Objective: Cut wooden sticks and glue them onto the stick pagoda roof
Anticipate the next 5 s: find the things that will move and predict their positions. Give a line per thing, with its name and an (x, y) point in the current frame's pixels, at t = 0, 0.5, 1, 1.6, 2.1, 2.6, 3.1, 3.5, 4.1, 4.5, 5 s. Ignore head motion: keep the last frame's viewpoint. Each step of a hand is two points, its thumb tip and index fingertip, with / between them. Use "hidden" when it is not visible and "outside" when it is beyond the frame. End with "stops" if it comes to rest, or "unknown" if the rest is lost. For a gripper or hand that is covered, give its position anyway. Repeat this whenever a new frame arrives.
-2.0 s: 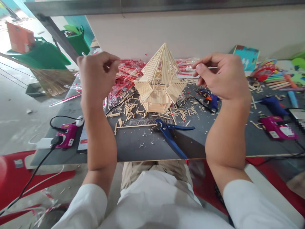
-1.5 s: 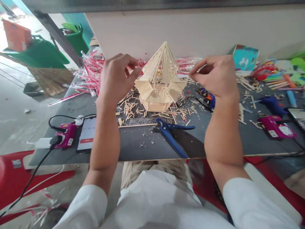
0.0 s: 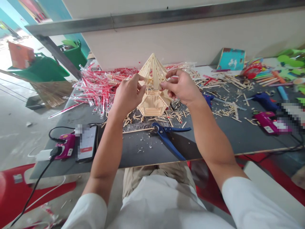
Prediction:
long wooden stick: (138, 130) (138, 130) (138, 130) (138, 130) (138, 130) (138, 130) (138, 130) (138, 130) (138, 130) (127, 138) (147, 116)
left hand: (144, 88)/(146, 80) (144, 88)/(146, 80) (144, 88)/(146, 80) (144, 88)/(145, 80) (145, 87)/(146, 80) (147, 90)/(145, 79) (141, 98)/(134, 81) (140, 102)/(135, 87) (132, 100)/(131, 91) (111, 98)/(108, 92) (148, 113)/(143, 120)
right hand: (158, 83)/(168, 78) (157, 83)/(167, 78) (161, 85)/(168, 83) (160, 85)/(165, 85) (162, 94)/(164, 91) (162, 92)/(163, 91) (167, 102)/(173, 93) (165, 104)/(166, 94) (146, 133)/(146, 130) (142, 130)/(144, 132) (149, 116)/(148, 115)

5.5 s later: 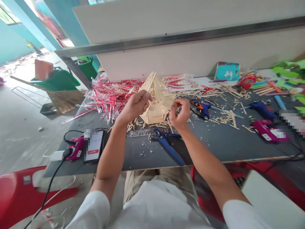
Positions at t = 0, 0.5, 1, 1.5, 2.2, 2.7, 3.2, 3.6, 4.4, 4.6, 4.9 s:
long wooden stick: (152, 86) (152, 90) (154, 92) stops
left hand: (151, 95)/(151, 102) (157, 100)/(160, 105) (157, 102)/(161, 104) (157, 102)/(160, 104) (155, 100)/(158, 103) (156, 101)/(157, 103) (156, 102)/(159, 103) (157, 103)/(160, 106) (157, 103)/(159, 106) (157, 104)/(158, 105) (158, 103)/(157, 105)
right hand: (175, 105)/(173, 102) (175, 102)/(173, 100) (166, 75)/(166, 76) (159, 86)/(160, 85) (156, 85)/(158, 86) (153, 86)/(154, 89) stops

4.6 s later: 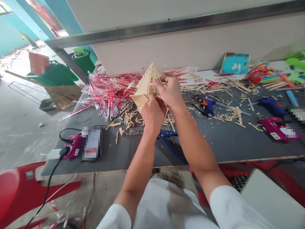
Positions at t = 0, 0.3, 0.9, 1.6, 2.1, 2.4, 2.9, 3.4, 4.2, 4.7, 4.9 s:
long wooden stick: (154, 87) (155, 87) (155, 87) (163, 99) (159, 123) stops
left hand: (158, 100)/(159, 101) (158, 99)/(158, 101) (159, 97)/(159, 100) (157, 114)/(162, 113) (155, 128)/(155, 127) (152, 126)/(152, 126) (152, 126)/(153, 126) (154, 127)/(153, 127) (150, 127)/(151, 127) (149, 127)/(150, 127) (147, 126)/(149, 126)
right hand: (154, 80)/(155, 83) (154, 80)/(154, 82) (154, 80)/(154, 80) (184, 68)/(177, 73) (162, 125)/(162, 125) (156, 125)/(158, 129) (157, 125)/(157, 127) (158, 126)/(160, 129) (160, 126)/(161, 129) (169, 126)/(170, 119) (170, 145)/(175, 129)

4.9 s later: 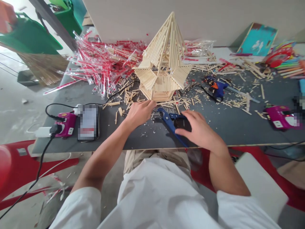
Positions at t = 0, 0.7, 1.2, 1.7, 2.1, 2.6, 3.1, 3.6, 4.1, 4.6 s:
blue cutting pliers: (171, 121) (178, 120) (170, 116) stops
long wooden stick: (163, 104) (163, 101) (166, 101) stops
left hand: (151, 107)/(154, 107) (151, 107)/(154, 105) (155, 110)/(159, 106) (154, 111)/(158, 107) (155, 111)/(158, 108) (151, 113)/(159, 107) stops
right hand: (175, 128)/(181, 111) (183, 125)/(182, 131) (175, 123)/(171, 123) stops

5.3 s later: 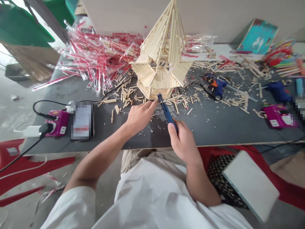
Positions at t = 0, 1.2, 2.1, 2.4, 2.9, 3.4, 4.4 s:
blue cutting pliers: (167, 114) (168, 113) (168, 111) (166, 112) (165, 111) (162, 110) (162, 108)
left hand: (150, 109)/(156, 102) (150, 110)/(156, 102) (149, 111)/(155, 105) (149, 111)/(153, 106) stops
right hand: (170, 123)/(168, 119) (170, 122)/(169, 130) (169, 121)/(170, 129) (170, 120)/(169, 126) (166, 115)/(166, 125) stops

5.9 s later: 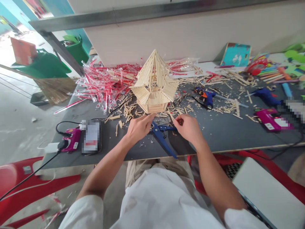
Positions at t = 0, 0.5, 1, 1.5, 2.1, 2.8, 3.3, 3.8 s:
long wooden stick: (171, 116) (167, 118) (164, 120) (164, 120) (162, 121) (164, 121) (158, 120) (137, 77)
left hand: (150, 120)/(156, 113) (152, 120)/(154, 112) (150, 121)/(156, 116) (163, 130)/(161, 114) (166, 131)/(160, 113) (167, 134)/(163, 115) (162, 130)/(155, 110) (146, 95)/(134, 67)
right hand: (175, 120)/(175, 123) (166, 125)/(167, 126) (165, 126)/(166, 127) (165, 127)/(165, 129) (165, 127)/(165, 128) (164, 128)/(165, 131) (208, 99)/(213, 97) unknown

